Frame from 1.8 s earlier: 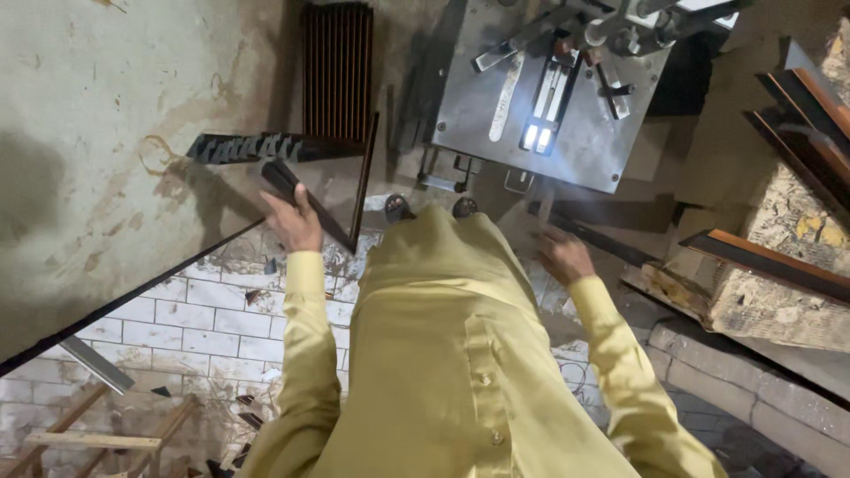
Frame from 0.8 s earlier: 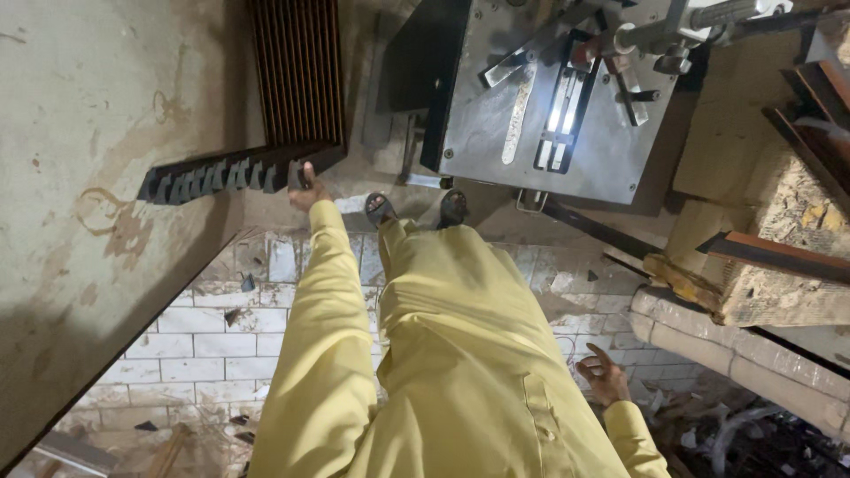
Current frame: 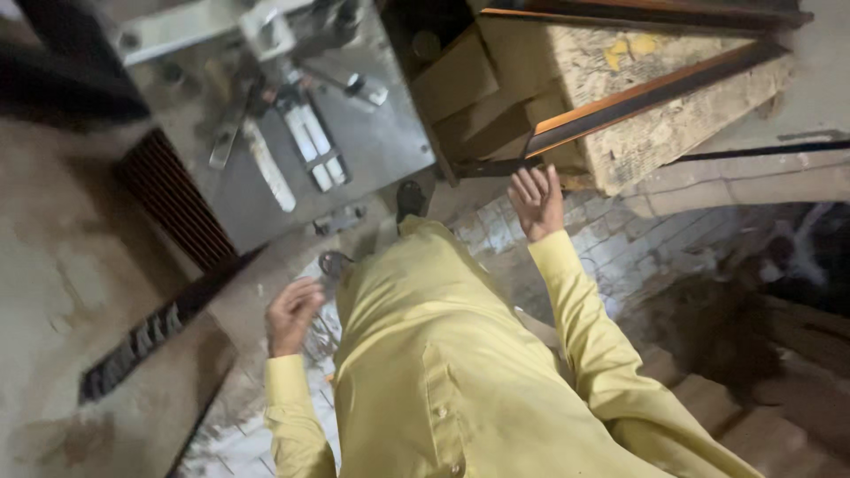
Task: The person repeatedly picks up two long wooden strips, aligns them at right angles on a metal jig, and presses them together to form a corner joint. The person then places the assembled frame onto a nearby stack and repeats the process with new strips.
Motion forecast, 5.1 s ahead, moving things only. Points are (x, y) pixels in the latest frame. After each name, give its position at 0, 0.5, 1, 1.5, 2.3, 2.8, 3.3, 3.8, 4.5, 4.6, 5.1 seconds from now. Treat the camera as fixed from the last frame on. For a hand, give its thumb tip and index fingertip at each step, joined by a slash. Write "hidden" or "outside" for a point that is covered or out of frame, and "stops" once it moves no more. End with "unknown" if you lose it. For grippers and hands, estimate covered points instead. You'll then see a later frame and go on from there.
long brown and orange frame strip: (653, 96) (655, 98) (688, 119) (742, 194) (485, 211) (452, 141) (448, 145) (445, 155) (444, 165) stops
short brown and orange frame strip: hidden outside outside outside (224, 279) (213, 221) (215, 231) (219, 248) (230, 255) stops
left hand: (318, 293)/(311, 276) outside outside (512, 44)/(501, 17) (239, 317)/(200, 279) (235, 236)/(186, 205) (275, 145)/(234, 106) (278, 143)/(238, 113) (289, 156)/(245, 124) (289, 156)/(244, 123) (292, 166)/(256, 143)
right hand: (551, 172)/(532, 168) (531, 136)/(524, 135) (541, 181)/(561, 183) (572, 255)/(614, 248) (452, 217)/(453, 168) (401, 140)/(394, 89) (343, 114)/(338, 71) (337, 125)/(340, 83) (342, 135)/(347, 95) (341, 135)/(345, 95) (343, 144)/(347, 103)

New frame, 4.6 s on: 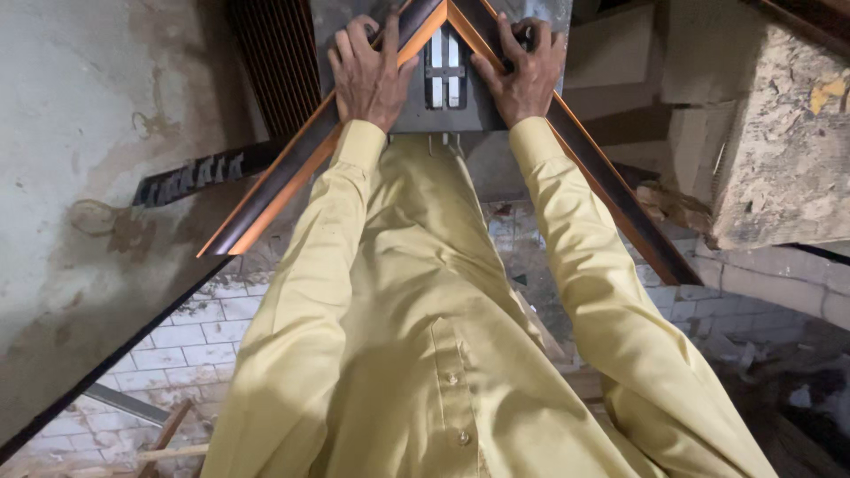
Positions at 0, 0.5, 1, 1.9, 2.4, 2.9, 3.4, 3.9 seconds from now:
long brown and orange frame strip: (571, 137) (569, 138) (570, 138) (577, 126) stops
short brown and orange frame strip: (321, 133) (321, 137) (320, 135) (314, 117) (316, 104) (325, 101) (324, 108) (323, 112)
left hand: (415, 59)/(391, 1) (413, 70)/(393, 29) (414, 69)/(390, 35) (413, 46)/(391, 4) (383, 74)/(324, 10) (368, 89)/(311, 62) (369, 94)/(316, 69) (370, 99)/(318, 71)
right hand: (476, 59)/(504, 15) (474, 69)/(500, 25) (472, 67)/(501, 24) (471, 43)/outside (471, 29)/outside (468, 34)/outside stops

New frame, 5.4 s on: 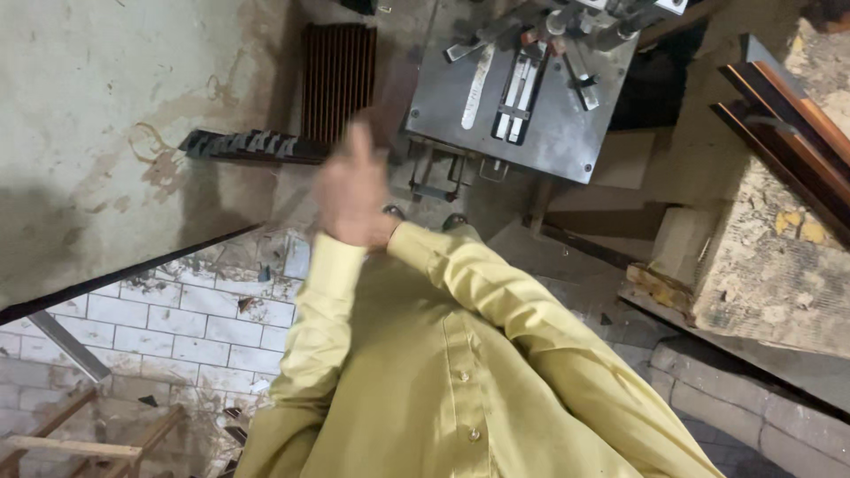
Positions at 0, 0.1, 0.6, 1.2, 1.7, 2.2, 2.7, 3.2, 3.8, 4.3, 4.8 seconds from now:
long brown and orange frame strip: (372, 153) (301, 140) (326, 209) (336, 156) hidden hidden hidden hidden hidden hidden hidden
short brown and orange frame strip: hidden hidden (365, 159) (363, 80) hidden hidden hidden hidden hidden hidden hidden
long brown and orange frame strip: hidden hidden hidden hidden hidden (817, 229) (813, 252) (789, 290) outside (795, 214) (672, 188)
short brown and orange frame strip: hidden hidden hidden hidden hidden hidden outside outside (761, 123) (598, 100) (457, 156)
left hand: (385, 157)/(357, 127) (325, 164)/(291, 149) (326, 196)/(315, 208) (325, 143)/(313, 149) (322, 174)/(312, 180) (639, 131)/(666, 98) (793, 29)/outside (814, 29)/(788, 53) (621, 229)/(642, 206) (458, 198)/(504, 162) (367, 205)/(377, 163)
right hand: (344, 234)/(323, 224) (351, 253)/(328, 247) (560, 280)/(563, 260) (570, 379)/(588, 353) (563, 308)/(577, 294) (732, 190)/(724, 200) (735, 190)/(739, 221) (703, 264)/(727, 279) (692, 304)/(751, 316) (652, 272)/(725, 265) (623, 246)/(691, 218)

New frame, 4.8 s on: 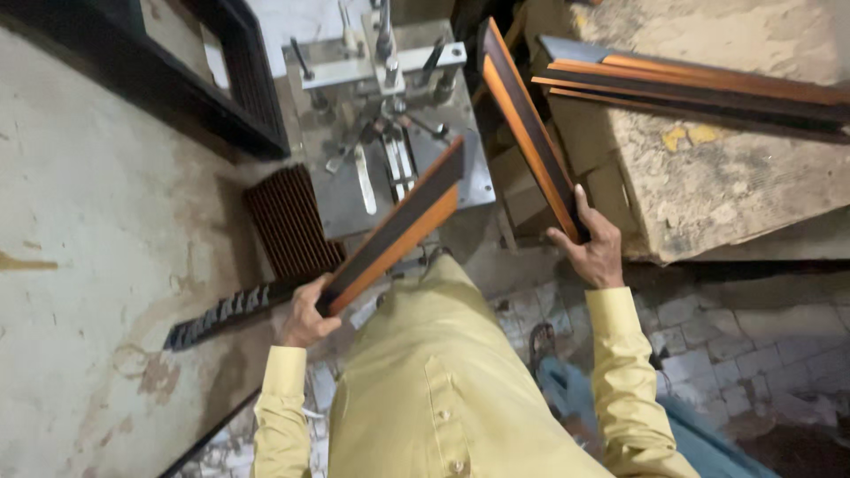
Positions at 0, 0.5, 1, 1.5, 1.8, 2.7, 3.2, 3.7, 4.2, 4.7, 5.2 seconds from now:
long brown and orange frame strip: (551, 173) (534, 260) (504, 223) (509, 200) (512, 199) (518, 204) (519, 220) stops
short brown and orange frame strip: (388, 236) (304, 284) (313, 233) (322, 186) (324, 186) (303, 237) (306, 254) (302, 254) (306, 246) stops
left hand: (337, 315)/(325, 277) (302, 322)/(281, 283) unknown
right hand: (548, 234)/(580, 186) (505, 269)/(516, 228) (485, 234)/(494, 197) (463, 195)/(465, 159) (418, 165)/(422, 127) (411, 157)/(418, 123) (418, 177)/(425, 146) stops

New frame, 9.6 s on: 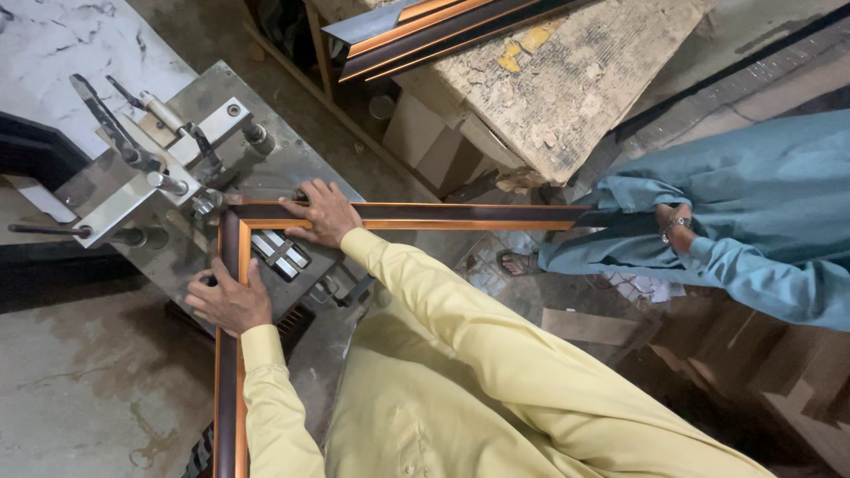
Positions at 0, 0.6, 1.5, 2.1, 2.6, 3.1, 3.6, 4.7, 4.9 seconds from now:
short brown and orange frame strip: (230, 358) (224, 327) (234, 369) (238, 361) (237, 360) (242, 364) stops
left hand: (255, 262)/(219, 260) (252, 272)/(220, 273) (262, 257)/(227, 251) (265, 256)/(224, 250) (264, 255)/(222, 251) (267, 257)/(228, 253) (268, 259)/(239, 262) (271, 259)/(245, 263) (269, 252)/(241, 255)
right hand: (285, 234)/(278, 199) (275, 233)/(259, 192) (295, 230)/(282, 197) (297, 223)/(288, 191) stops

